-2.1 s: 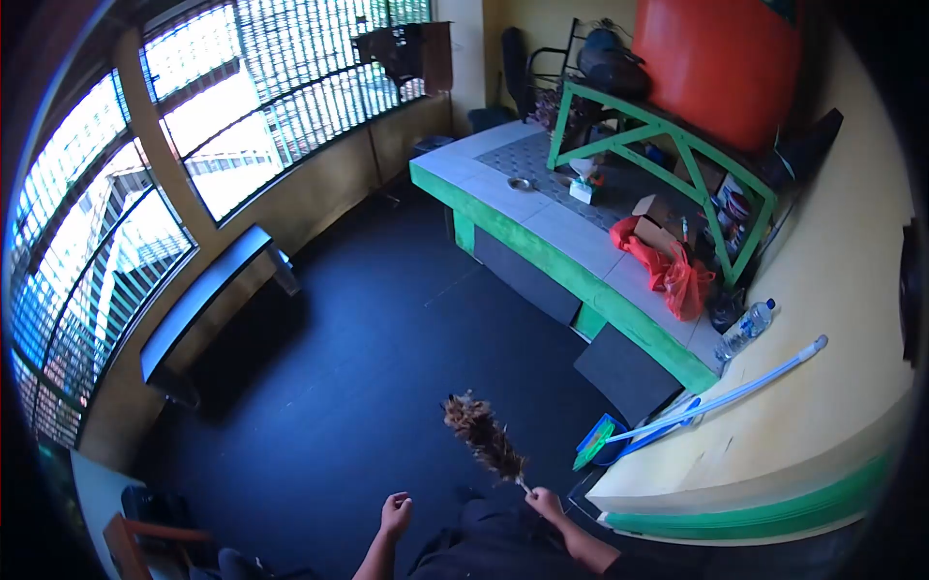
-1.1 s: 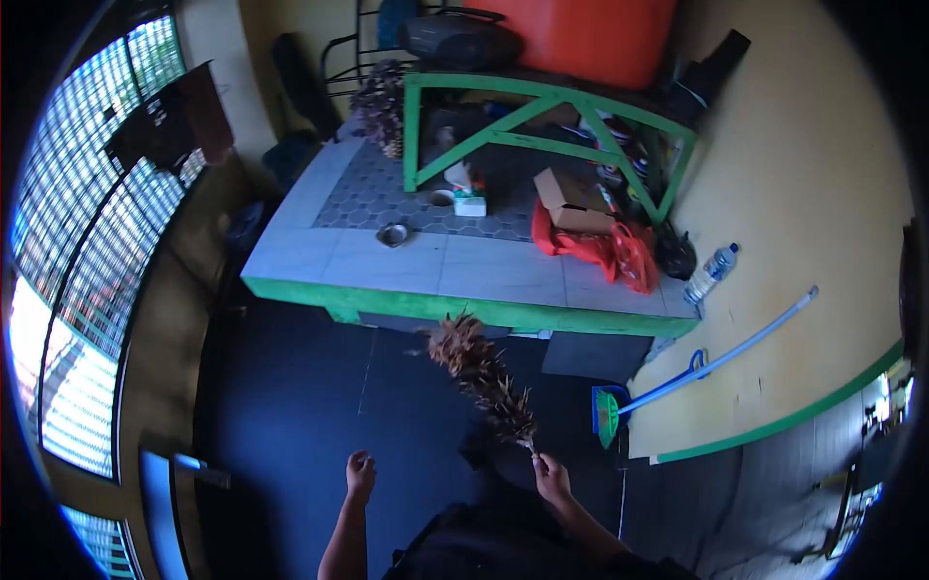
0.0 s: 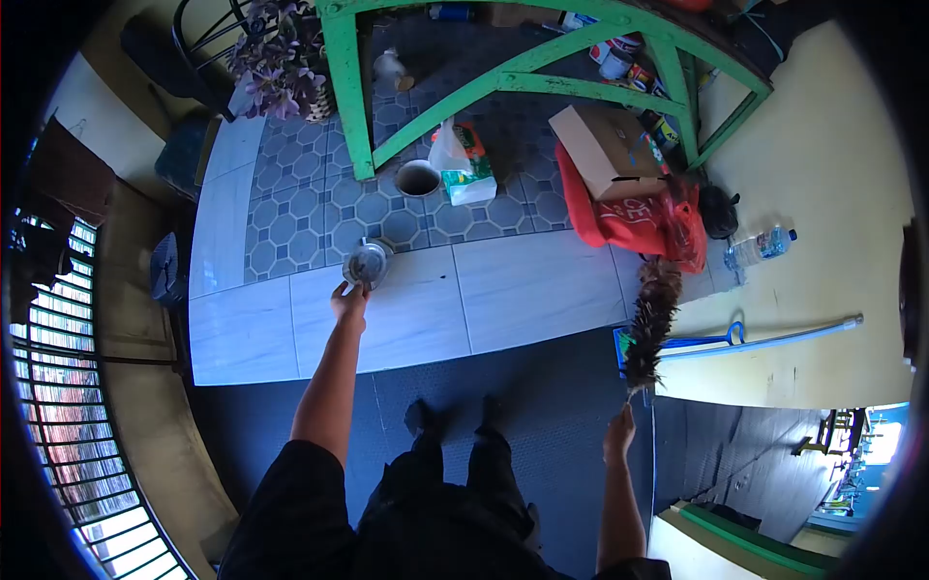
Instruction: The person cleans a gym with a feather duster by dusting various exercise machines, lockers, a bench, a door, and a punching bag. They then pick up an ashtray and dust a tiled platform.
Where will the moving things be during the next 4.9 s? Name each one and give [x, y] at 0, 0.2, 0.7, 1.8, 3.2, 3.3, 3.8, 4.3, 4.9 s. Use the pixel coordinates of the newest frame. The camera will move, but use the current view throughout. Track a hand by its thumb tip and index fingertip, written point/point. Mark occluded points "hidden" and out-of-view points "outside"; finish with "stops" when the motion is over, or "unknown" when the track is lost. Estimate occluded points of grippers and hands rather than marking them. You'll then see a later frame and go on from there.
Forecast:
brown feather duster: [650, 322] [568, 311] [419, 289] [660, 323] [216, 394] [228, 298] [173, 409] [157, 344] [173, 268]
glass ashtray: [367, 264] [338, 275] [257, 318] [302, 324] [169, 396] [162, 393] [159, 375] [144, 352] [156, 319]
left hand: [358, 282]/[344, 283] [330, 299]/[323, 296] [260, 347]/[254, 345] [291, 351]/[281, 344] [190, 423]/[186, 427] [183, 422]/[179, 426] [175, 402]/[174, 405] [155, 373]/[154, 375] [162, 342]/[161, 343]
right hand: [616, 414]/[617, 402] [535, 419]/[541, 404] [480, 407]/[480, 392] [606, 391]/[612, 381] [286, 422]/[271, 404] [302, 381]/[289, 360] [258, 398]/[241, 387] [220, 367]/[211, 352] [218, 298]/[211, 282]

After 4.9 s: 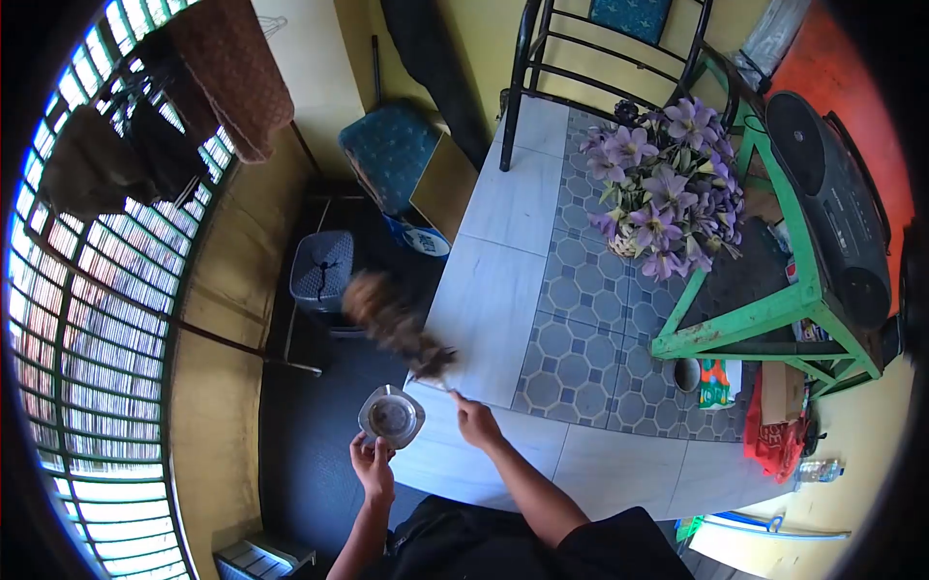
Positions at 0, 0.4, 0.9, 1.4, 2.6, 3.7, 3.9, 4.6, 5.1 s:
brown feather duster: [401, 331] [550, 237] [557, 284] [564, 363] [515, 209] [543, 142] [557, 132] [574, 126] [562, 182]
glass ashtray: [390, 416] [387, 398] [370, 382] [365, 371] [370, 228] [438, 186] [440, 183] [434, 181] [432, 182]
left hand: [379, 438]/[368, 431] [376, 421]/[363, 415] [353, 399]/[345, 391] [344, 382]/[340, 371] [349, 233]/[348, 228] [420, 183]/[416, 181] [422, 180]/[418, 179] [416, 179]/[412, 176] [413, 181]/[409, 180]
right hand: [470, 408]/[465, 385] [530, 325]/[533, 303] [525, 377]/[530, 360] [519, 472]/[535, 453] [467, 284]/[477, 271] [529, 204]/[536, 191] [543, 200]/[548, 187] [546, 171]/[546, 169] [510, 231]/[522, 226]

